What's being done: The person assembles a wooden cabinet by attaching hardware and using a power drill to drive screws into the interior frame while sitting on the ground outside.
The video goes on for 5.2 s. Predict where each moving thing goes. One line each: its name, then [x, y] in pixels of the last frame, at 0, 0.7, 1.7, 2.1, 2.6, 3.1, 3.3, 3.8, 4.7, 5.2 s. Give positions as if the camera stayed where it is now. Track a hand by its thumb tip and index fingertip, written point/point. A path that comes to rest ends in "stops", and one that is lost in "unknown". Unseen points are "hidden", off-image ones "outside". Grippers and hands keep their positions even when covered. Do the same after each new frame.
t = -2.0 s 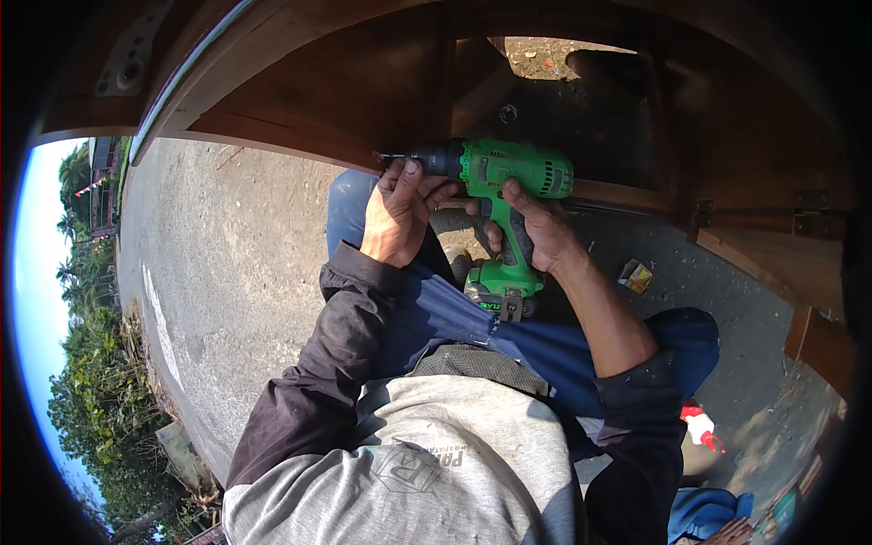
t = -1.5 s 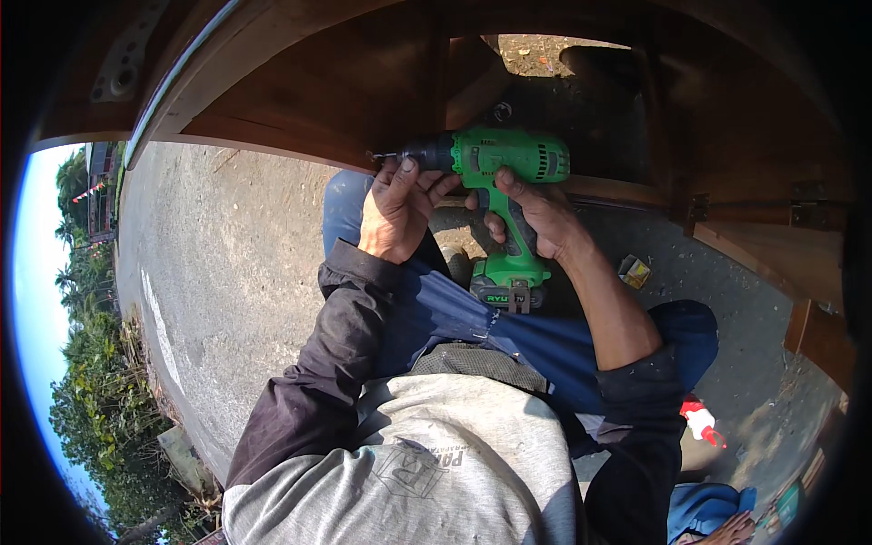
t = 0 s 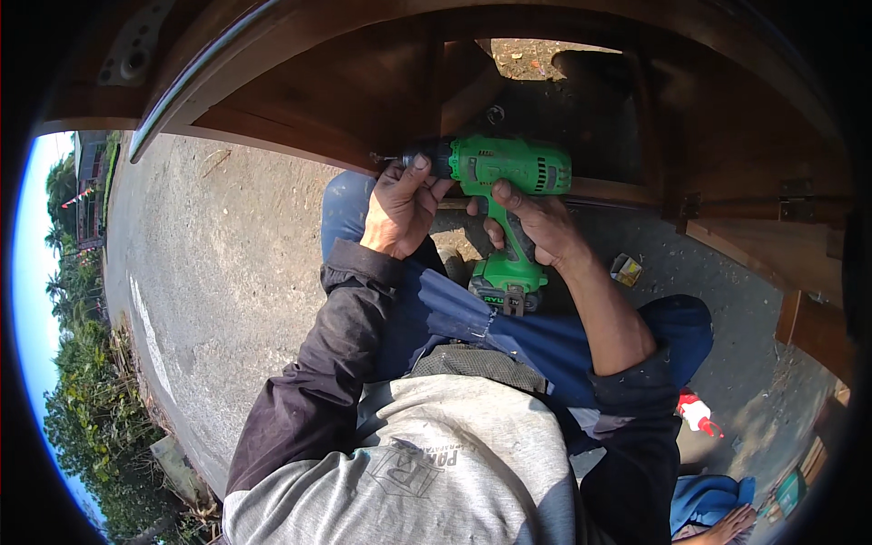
green cordless drill: [496, 187] [496, 187] [501, 167] [501, 160] [498, 163] [501, 176] [498, 193] [490, 200] [479, 203] [474, 207]
left hand: [420, 156]/[429, 150] [416, 160]/[425, 157] [391, 153]/[415, 129] [398, 149]/[412, 129] [398, 153]/[411, 130] [409, 155]/[419, 144] [423, 161]/[430, 150] [432, 162]/[435, 151] [439, 158]/[442, 154] [441, 163]/[444, 155]
right hand: [499, 186]/[475, 182] [497, 187]/[473, 184] [466, 183]/[477, 186] [466, 180]/[477, 180] [461, 183]/[473, 183] [484, 185]/[471, 185] [502, 193]/[475, 187] [510, 189]/[469, 194] [501, 188]/[456, 201] [499, 189]/[449, 207]

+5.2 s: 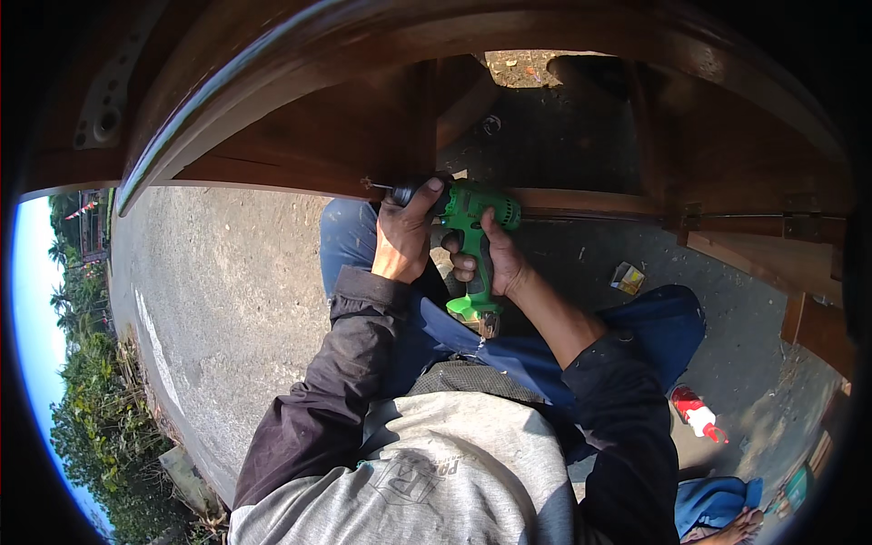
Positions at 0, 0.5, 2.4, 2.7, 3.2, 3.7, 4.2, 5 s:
green cordless drill: [471, 226] [479, 221] [574, 205] [564, 202] [488, 231] [483, 226] [478, 226] [470, 226]
left hand: [437, 184]/[439, 174] [434, 177]/[447, 167] [396, 234]/[391, 185] [423, 291]/[436, 269] [429, 178]/[426, 165] [423, 175]/[419, 163] [433, 173]/[428, 166] [435, 170]/[432, 164]
right hand: [497, 208]/[447, 225] [496, 205]/[452, 220] [598, 183]/[558, 181] [600, 184]/[542, 181] [511, 201]/[457, 217] [505, 197]/[455, 214] [499, 200]/[456, 217] [491, 199]/[447, 217]

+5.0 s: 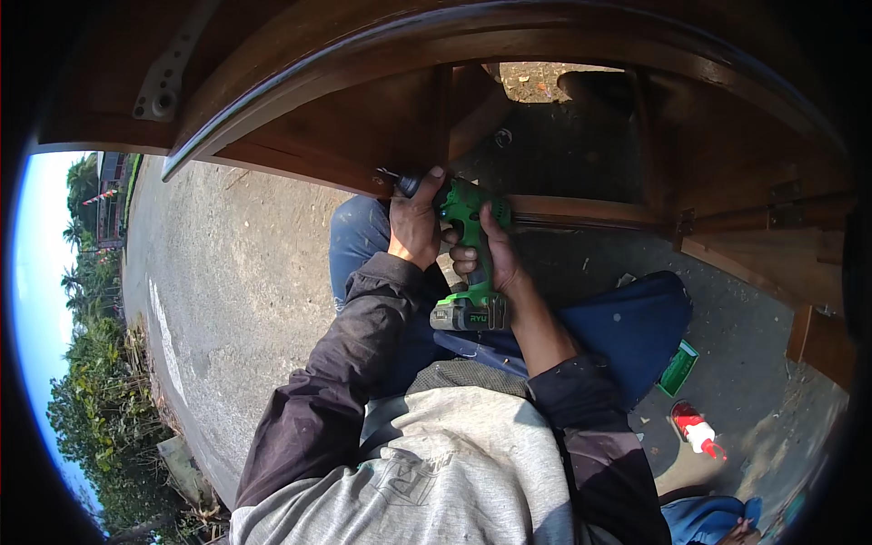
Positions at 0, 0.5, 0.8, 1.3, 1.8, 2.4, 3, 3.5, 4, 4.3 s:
green cordless drill: [470, 228] [477, 221] [481, 219] [480, 220] [478, 222] [474, 224] [475, 220] [481, 223] [492, 242] [497, 244]
left hand: [438, 173]/[437, 169] [432, 168]/[444, 164] [430, 165]/[444, 161] [436, 170]/[446, 164] [438, 172]/[446, 164] [434, 172]/[443, 167] [421, 168]/[439, 169] [448, 178]/[453, 170] [430, 179]/[457, 171] [438, 185]/[461, 174]
right hand: [491, 203]/[450, 218] [502, 199]/[460, 214] [498, 200]/[465, 213] [497, 202]/[465, 214] [498, 204]/[463, 219] [496, 205]/[461, 221] [489, 204]/[453, 221] [509, 208]/[472, 220] [794, 380]/[802, 379] unknown

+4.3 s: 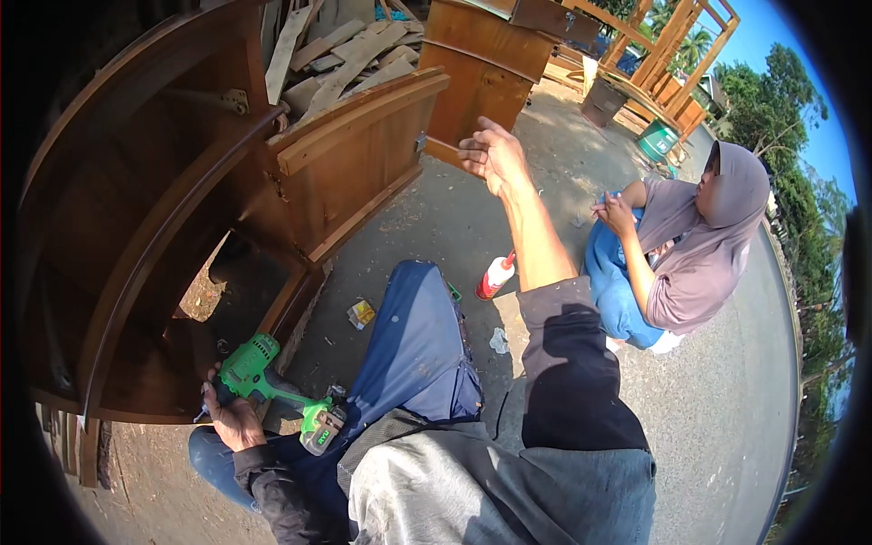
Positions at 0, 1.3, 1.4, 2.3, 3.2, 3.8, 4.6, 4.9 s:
green cordless drill: [259, 380] [230, 368] [230, 367] [230, 372] [228, 369] [232, 374] stops
left hand: [204, 386]/[208, 372] [184, 384]/[185, 383] [185, 384]/[187, 383] [185, 385]/[190, 377] [181, 387]/[188, 377] [191, 378]/[193, 376] stops
right hand: [474, 142]/[475, 128] [227, 357]/[230, 374] [227, 356]/[229, 373] [233, 368]/[230, 379] [228, 371]/[225, 376] [234, 367]/[234, 383] [240, 368]/[243, 395] [239, 369]/[240, 387]

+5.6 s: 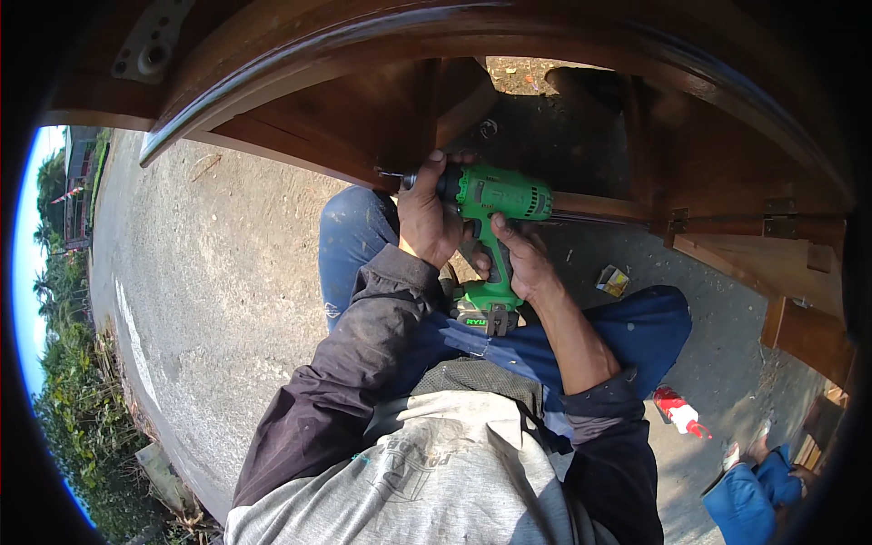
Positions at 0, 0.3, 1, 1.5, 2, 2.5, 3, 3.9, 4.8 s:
green cordless drill: [488, 215] [487, 215] [496, 214] [494, 217] [495, 221] [494, 217] [495, 215] [499, 218] [472, 128]
left hand: [434, 155]/[453, 158] [435, 153]/[456, 157] [436, 149]/[452, 156] [428, 148]/[445, 155] [427, 148]/[445, 155] [428, 148]/[443, 154] [426, 149]/[440, 154] [425, 145]/[440, 148] [368, 135]/[399, 111]
right hand: [498, 217]/[478, 216] [498, 220]/[479, 219] [492, 221]/[480, 221] [490, 229]/[481, 212] [484, 233]/[478, 216] [487, 231]/[481, 212] [484, 228]/[478, 219] [477, 255]/[474, 220] [449, 182]/[480, 133]

